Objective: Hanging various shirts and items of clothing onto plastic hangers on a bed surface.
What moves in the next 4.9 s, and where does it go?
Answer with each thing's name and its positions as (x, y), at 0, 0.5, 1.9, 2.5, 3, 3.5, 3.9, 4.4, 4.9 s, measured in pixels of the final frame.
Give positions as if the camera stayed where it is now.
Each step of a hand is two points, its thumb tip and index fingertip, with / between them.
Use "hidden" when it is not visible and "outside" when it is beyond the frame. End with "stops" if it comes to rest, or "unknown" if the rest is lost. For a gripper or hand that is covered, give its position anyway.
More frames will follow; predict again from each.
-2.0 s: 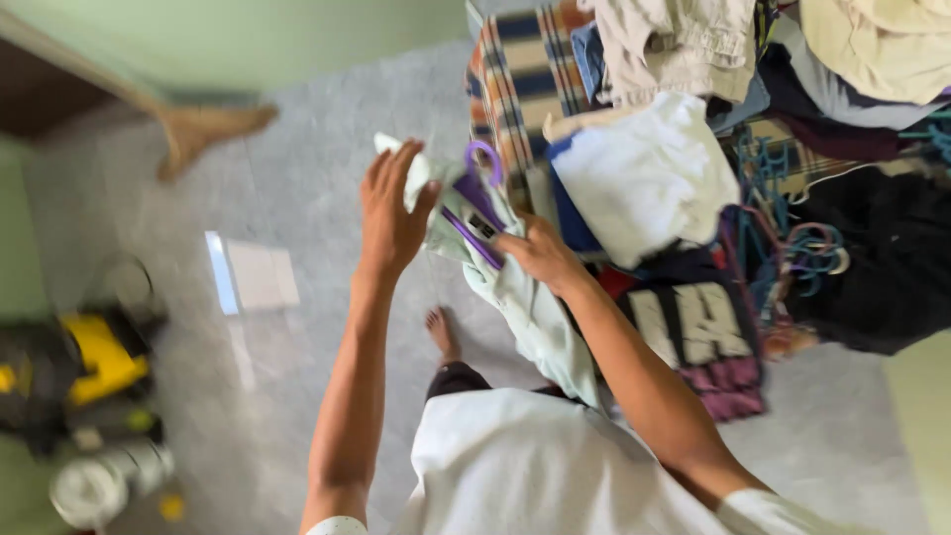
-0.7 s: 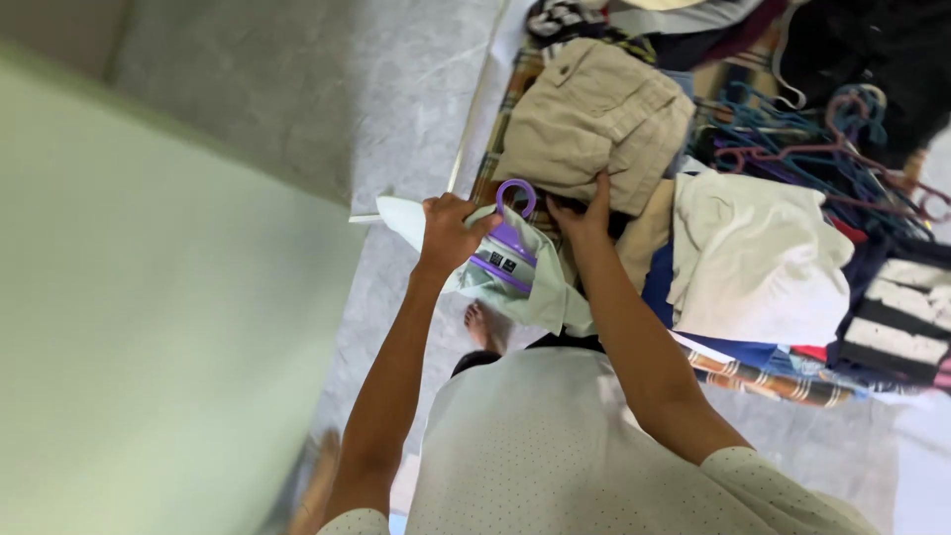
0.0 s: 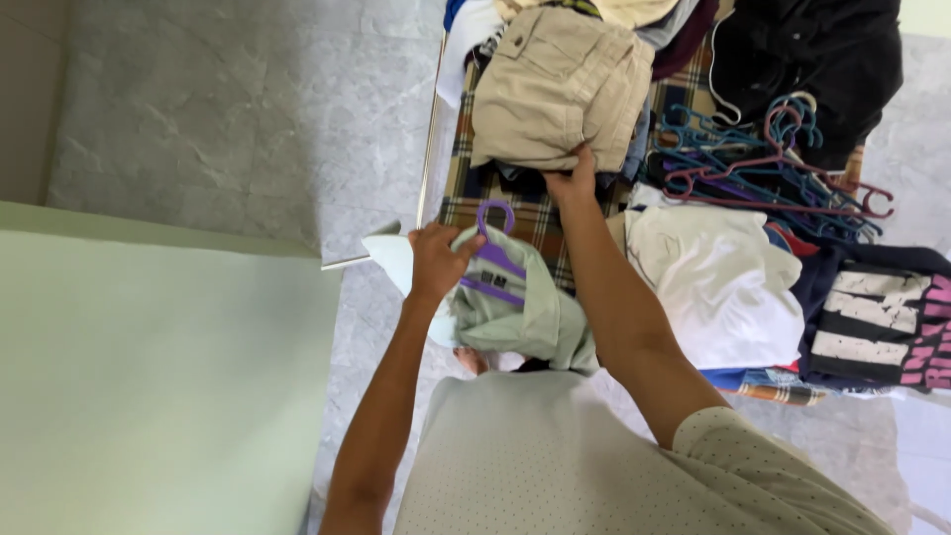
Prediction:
mint green polo shirt: (513, 305) (512, 262) (467, 173) stops
purple plastic hanger: (493, 260) (515, 193) (495, 96) stops
folded khaki shorts: (562, 89) outside stops
pink plastic hanger: (776, 175) (776, 175) (776, 175) (803, 23) outside outside outside outside outside
black polo shirt: (810, 67) (810, 67) (810, 67) (810, 67) (810, 67) outside outside outside outside
left hand: (485, 240)/(465, 246) (504, 184)/(480, 172) outside outside outside outside outside outside outside
right hand: (585, 138)/(570, 133) (533, 265)/(539, 236) outside (938, 31)/(929, 26) outside outside outside outside outside

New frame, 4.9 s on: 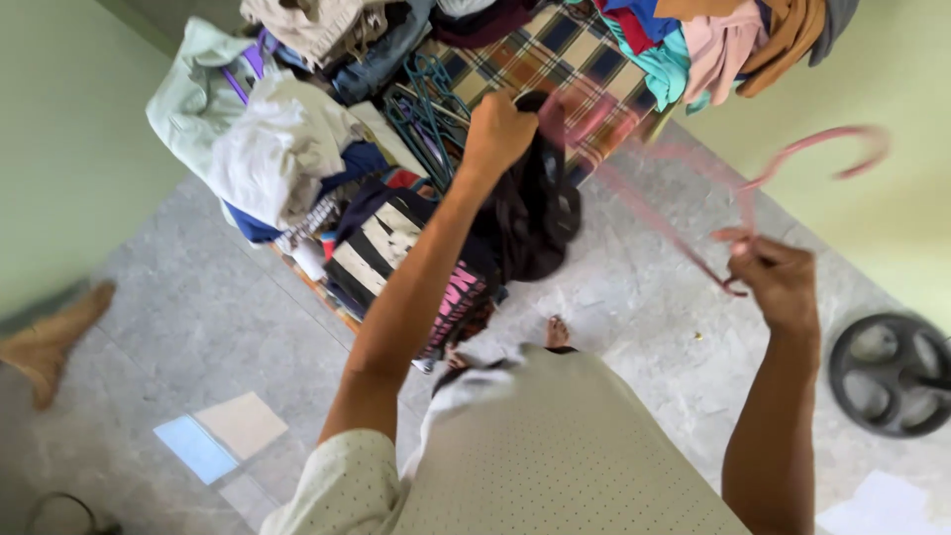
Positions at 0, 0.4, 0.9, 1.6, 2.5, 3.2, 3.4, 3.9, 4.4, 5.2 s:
pink plastic hanger: (698, 193) (677, 173) (706, 162) (732, 190) (672, 134) (686, 158) (696, 144) (673, 125) (670, 147) (692, 130)
black polo shirt: (532, 201) (543, 209) (565, 202) (567, 229) (620, 172) (651, 171) (631, 195) (594, 174) (621, 172) (623, 174)
left hand: (522, 113)/(521, 101) (613, 102)/(598, 72) (694, 137)/(670, 105) (647, 207)/(647, 188) (603, 178)/(595, 166) (620, 187)/(623, 169) (618, 171)/(617, 151) (608, 171)/(604, 150) (605, 193)/(601, 180) (607, 195)/(608, 161)
right hand: (731, 246)/(722, 239) (738, 204)/(739, 198) (743, 176)/(735, 173) (627, 206)/(617, 180) (763, 144)/(754, 115) (805, 92)/(787, 88) (780, 93)/(772, 85) (732, 127)/(772, 103) (781, 117)/(791, 83) (776, 140)/(815, 117)

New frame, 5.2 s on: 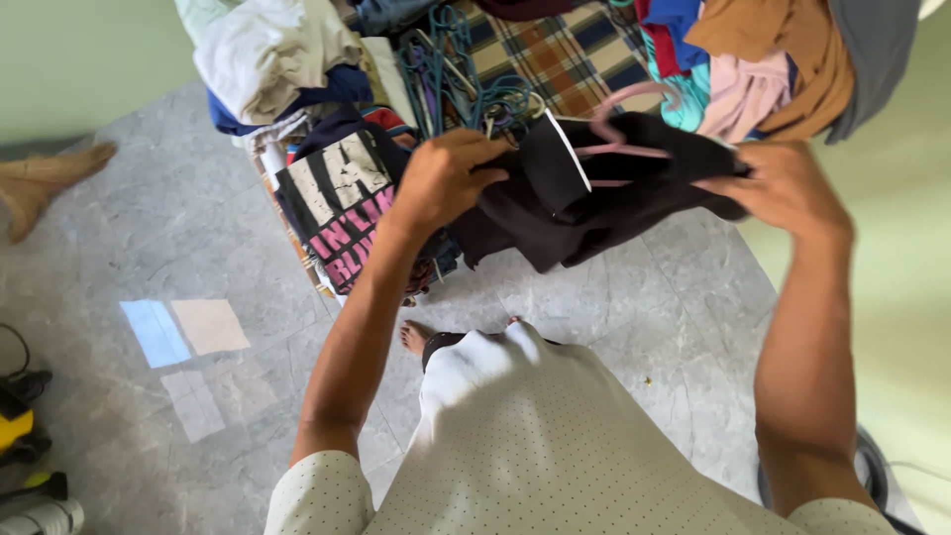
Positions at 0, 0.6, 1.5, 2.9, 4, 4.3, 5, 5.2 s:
pink plastic hanger: (617, 149) (527, 205) (147, 198) (247, 61) outside stops
black polo shirt: (594, 193) (541, 244) (132, 266) (164, 104) (220, 24) stops
left hand: (502, 177)/(508, 143) (414, 275)/(414, 250) outside (161, 66)/(178, 48) (239, 382)/(250, 382) (356, 377)/(371, 378) (562, 229)/(570, 214) (563, 185)/(566, 175)
right hand: (699, 187)/(741, 177) (623, 210)/(639, 193) (191, 237)/(207, 224) (197, 106)/(219, 103) (250, 405)/(260, 394) (382, 407)/(386, 396) (591, 242)/(581, 241) (608, 171)/(599, 172)

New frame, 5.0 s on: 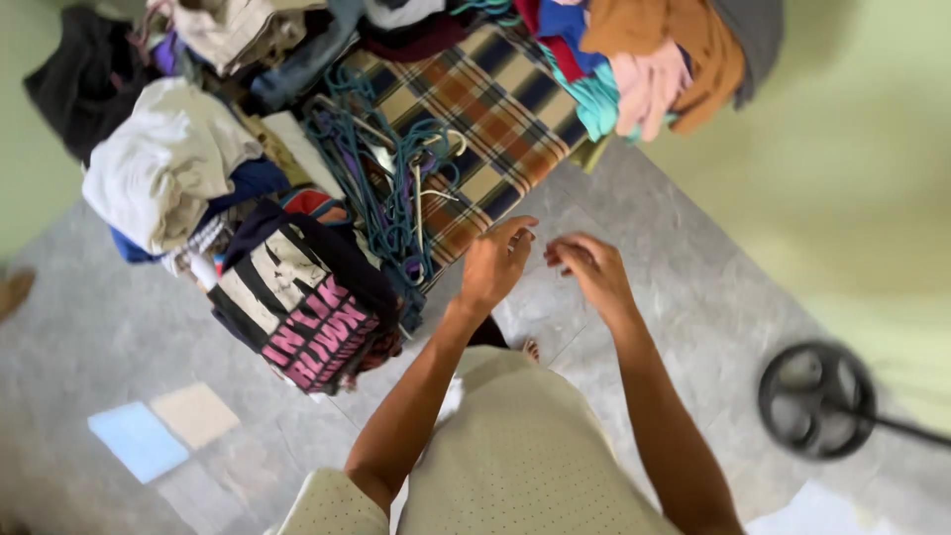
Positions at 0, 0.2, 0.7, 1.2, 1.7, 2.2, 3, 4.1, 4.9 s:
cream shirt: outside outside outside outside (467, 19) (553, 79) (562, 81) (549, 110) (527, 92)
purple plastic hanger: hidden outside outside outside outside (621, 16) outside (467, 30) (463, 117)
left hand: (527, 238)/(532, 221) (516, 193)/(517, 182) (482, 68)/(479, 51) (470, 20)/outside (555, 38)/(544, 27) (504, 0)/outside (445, 24)/(446, 26) (597, 68)/(583, 69) (573, 141)/(558, 135)
right hand: (561, 243)/(551, 243) (558, 166)/(550, 169) (530, 16)/(528, 6) (514, 1)/outside outside (615, 50)/(620, 34) outside/(602, 14) outside/(511, 9) (479, 96)/(473, 109)

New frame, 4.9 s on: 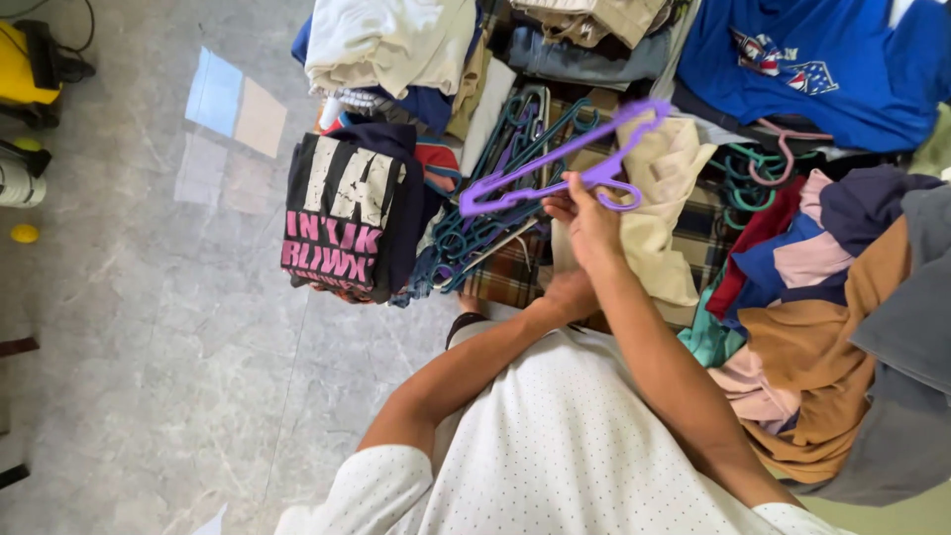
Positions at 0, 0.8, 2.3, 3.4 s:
cream shirt: (654, 208) (720, 278) (919, 349) (919, 349)
purple plastic hanger: (572, 166) (491, 178) stops
blue printed T-shirt: (810, 67) (810, 67) (810, 67) (678, 188)
pink plastic hanger: (782, 144) (782, 144) (846, 107) (727, 226)
left hand: (609, 286)/(611, 268) (797, 231)/(814, 233) (839, 149)/(829, 146) (609, 110)/(610, 107)
right hand: (576, 176)/(564, 177) outside (811, 195)/(836, 172) (733, 242)/(722, 239)

